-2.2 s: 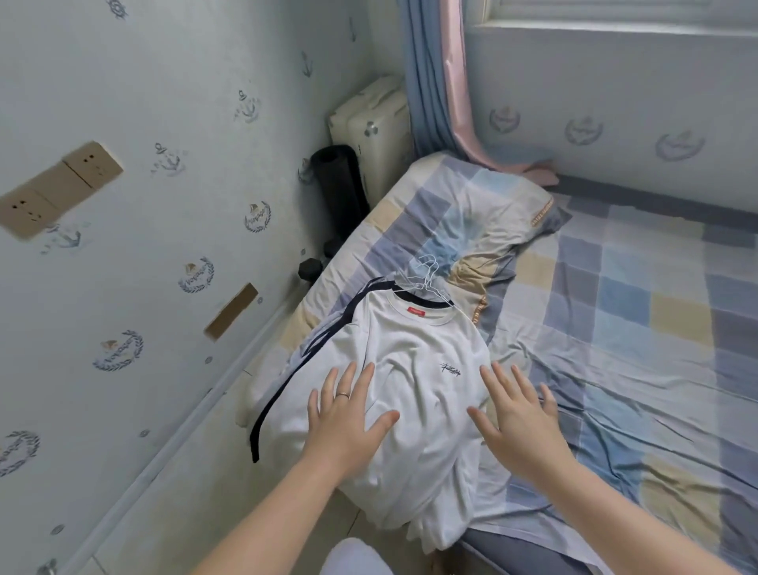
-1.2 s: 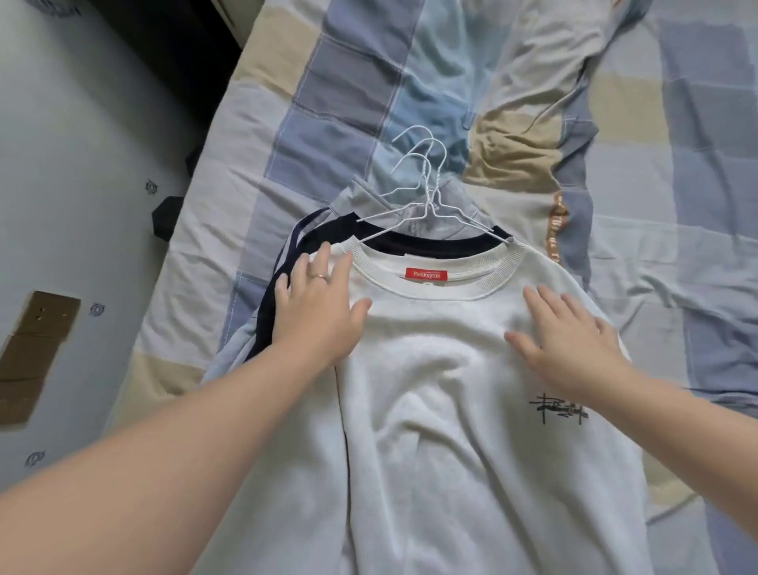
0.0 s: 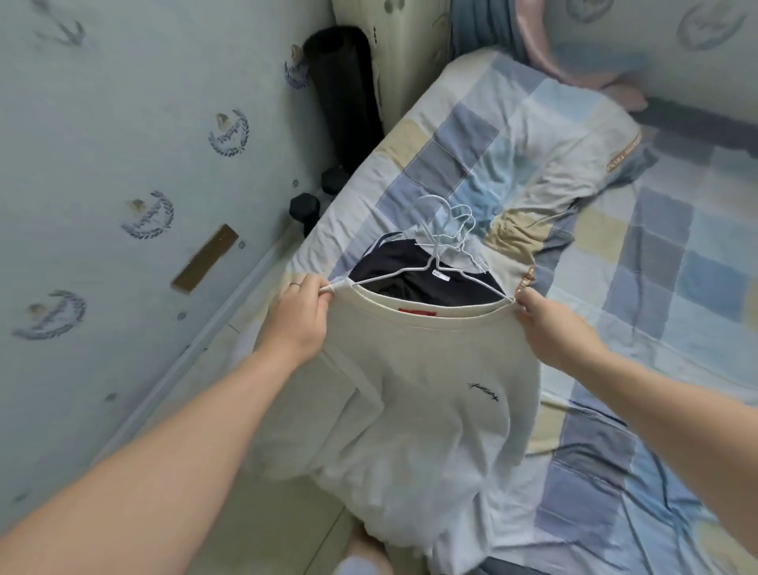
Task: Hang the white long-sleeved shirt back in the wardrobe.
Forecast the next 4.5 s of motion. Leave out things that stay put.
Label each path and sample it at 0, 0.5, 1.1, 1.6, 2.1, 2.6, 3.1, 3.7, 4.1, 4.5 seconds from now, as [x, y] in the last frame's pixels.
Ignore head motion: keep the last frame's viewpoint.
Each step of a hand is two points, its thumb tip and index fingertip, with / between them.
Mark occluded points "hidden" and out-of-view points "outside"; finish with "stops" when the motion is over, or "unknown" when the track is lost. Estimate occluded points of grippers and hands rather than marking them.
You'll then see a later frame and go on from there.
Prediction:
white long-sleeved shirt on hanger: [409, 427] outside hidden hidden hidden hidden hidden hidden hidden hidden
left hand: [324, 294]/[323, 299] [12, 574]/[36, 570] unknown
right hand: [517, 307]/[520, 313] [453, 422]/[453, 426] unknown

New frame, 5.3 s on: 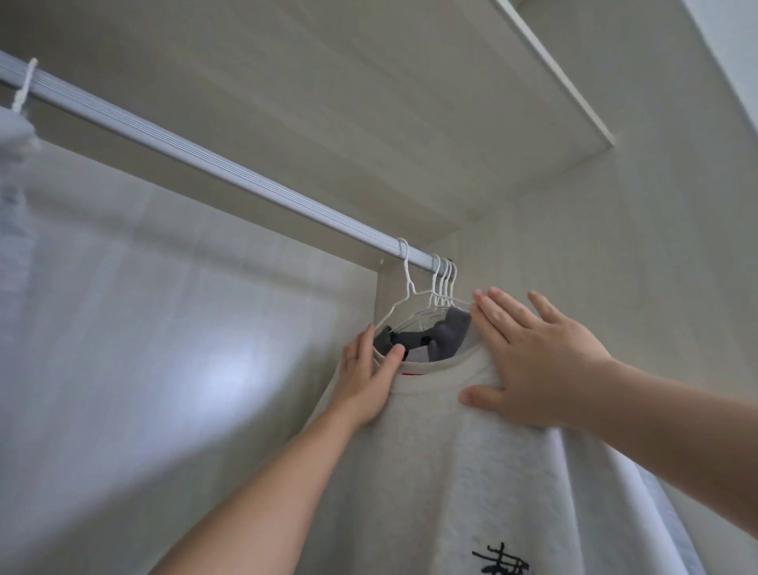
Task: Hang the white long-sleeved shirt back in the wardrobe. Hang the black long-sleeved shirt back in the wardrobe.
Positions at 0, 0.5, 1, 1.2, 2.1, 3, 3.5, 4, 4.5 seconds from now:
white long-sleeved shirt on hanger: [444, 486] [479, 508] outside stops
left hand: [399, 345]/[373, 322] [426, 352]/[396, 330] [585, 466]/[527, 391] outside unknown
right hand: [465, 389]/[469, 297] [479, 391]/[495, 310] outside/[698, 471] unknown

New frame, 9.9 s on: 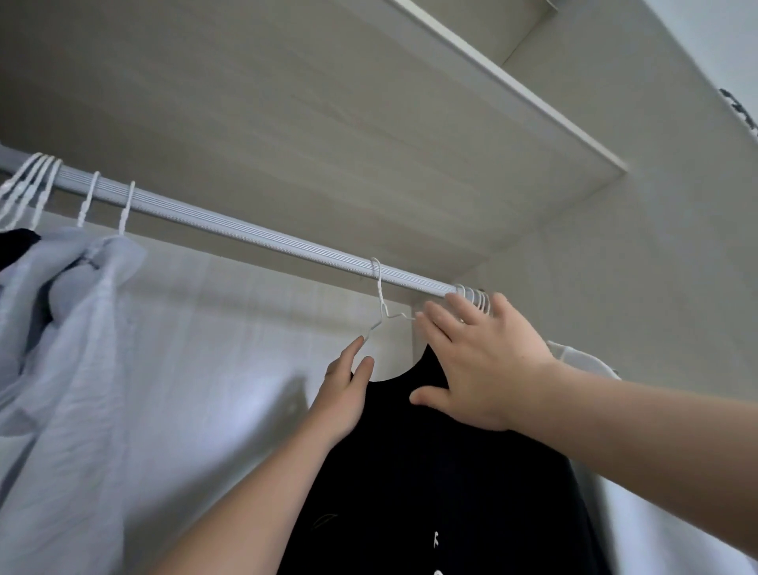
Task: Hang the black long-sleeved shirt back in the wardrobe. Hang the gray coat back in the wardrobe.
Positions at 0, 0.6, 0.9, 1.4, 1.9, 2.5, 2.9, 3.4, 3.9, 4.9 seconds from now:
black long-sleeved shirt on hanger: [438, 492] [521, 498] [516, 517] outside stops
left hand: [366, 356]/[364, 334] [456, 365]/[440, 349] [461, 367]/[439, 350] [688, 554]/[620, 464] unknown
right hand: [408, 385]/[424, 303] [518, 445]/[526, 349] [525, 434]/[532, 347] outside unknown

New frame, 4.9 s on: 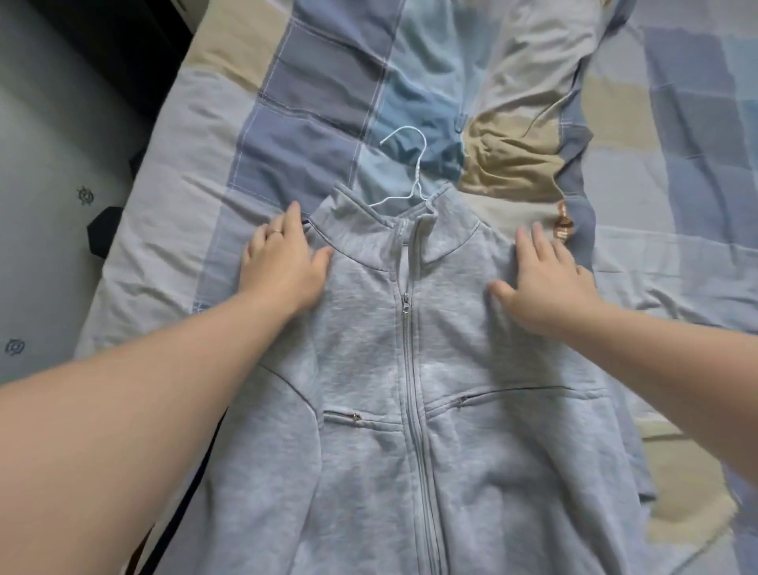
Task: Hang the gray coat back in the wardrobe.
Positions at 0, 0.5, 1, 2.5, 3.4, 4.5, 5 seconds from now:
gray zip-up coat on hanger: [420, 415] [428, 421] outside hidden hidden hidden hidden
left hand: [328, 244]/[291, 202] [313, 228]/[296, 247] unknown
right hand: [489, 277]/[521, 225] [535, 252]/[546, 260] unknown

